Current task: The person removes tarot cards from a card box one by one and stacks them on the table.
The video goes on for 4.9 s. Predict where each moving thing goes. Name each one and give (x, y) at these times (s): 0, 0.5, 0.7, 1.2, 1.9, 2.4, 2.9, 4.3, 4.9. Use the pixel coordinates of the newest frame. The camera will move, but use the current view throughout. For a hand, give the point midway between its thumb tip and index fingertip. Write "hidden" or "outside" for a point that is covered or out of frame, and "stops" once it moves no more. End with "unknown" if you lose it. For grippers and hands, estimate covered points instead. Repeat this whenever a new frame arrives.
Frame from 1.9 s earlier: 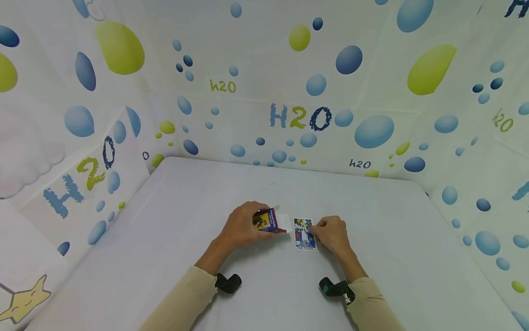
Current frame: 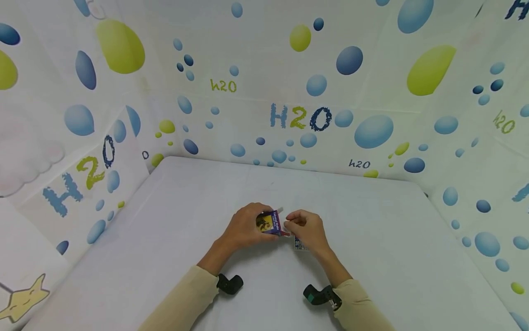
right hand: (279, 222) (274, 220) (274, 219) (276, 222) (275, 220) (274, 218) (276, 214) (287, 215) (290, 215)

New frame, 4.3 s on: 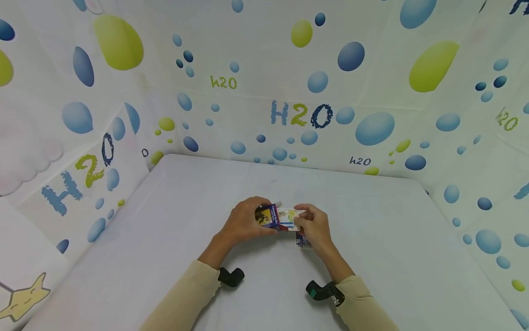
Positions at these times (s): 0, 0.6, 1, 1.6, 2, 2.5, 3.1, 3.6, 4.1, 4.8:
white tarot card with red-winged angel: (288, 219) (288, 218) (289, 217) (287, 216) (291, 221) (292, 221) (294, 216) (306, 213) (309, 223) (306, 229)
right hand: (288, 213) (291, 213) (296, 214) (294, 217) (292, 215) (289, 213) (295, 213) (308, 213) (312, 222) (307, 228)

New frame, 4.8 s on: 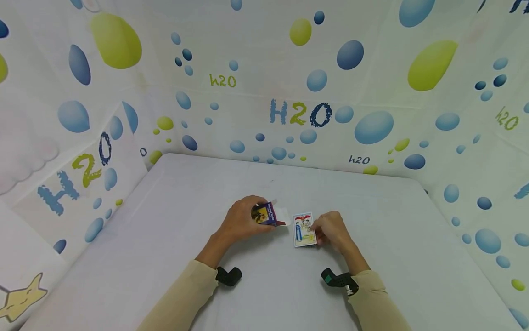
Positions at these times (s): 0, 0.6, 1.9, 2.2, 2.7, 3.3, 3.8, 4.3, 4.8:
right hand: (306, 227) (309, 232) (307, 229) (300, 220) (283, 213) (278, 213) stops

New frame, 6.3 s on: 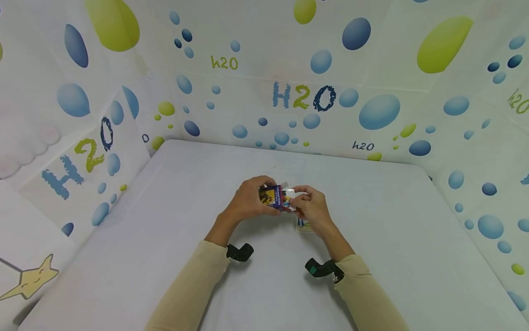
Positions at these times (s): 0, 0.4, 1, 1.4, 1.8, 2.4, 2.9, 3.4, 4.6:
black tarot card with red figure: (288, 198) (288, 200) (289, 199) (291, 199) (292, 198) (292, 199) (293, 202) (293, 204) (300, 202)
right hand: (285, 195) (287, 195) (290, 193) (294, 192) (297, 192) (299, 197) (297, 198) (291, 199) (300, 197)

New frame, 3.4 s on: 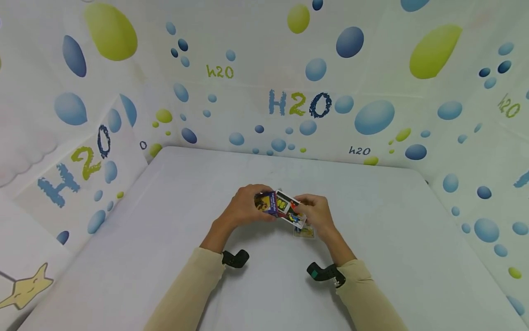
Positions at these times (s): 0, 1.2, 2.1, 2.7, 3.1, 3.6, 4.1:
black tarot card with red figure: (290, 210) (296, 207) (303, 216) (301, 222) (301, 222) (301, 223) (297, 228)
right hand: (288, 204) (296, 202) (304, 211) (302, 218) (303, 220) (304, 221) (305, 216)

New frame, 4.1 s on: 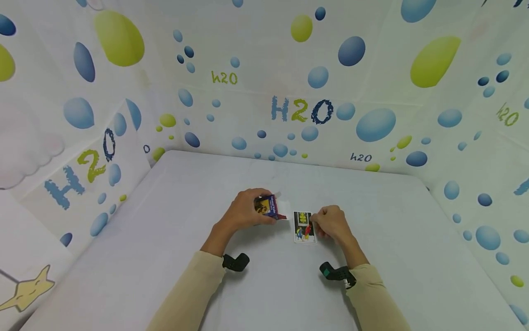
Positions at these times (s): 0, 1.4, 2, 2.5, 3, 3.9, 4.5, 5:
right hand: (307, 220) (280, 209) (280, 210) (280, 211) (281, 208) (282, 207) (287, 206) (291, 206)

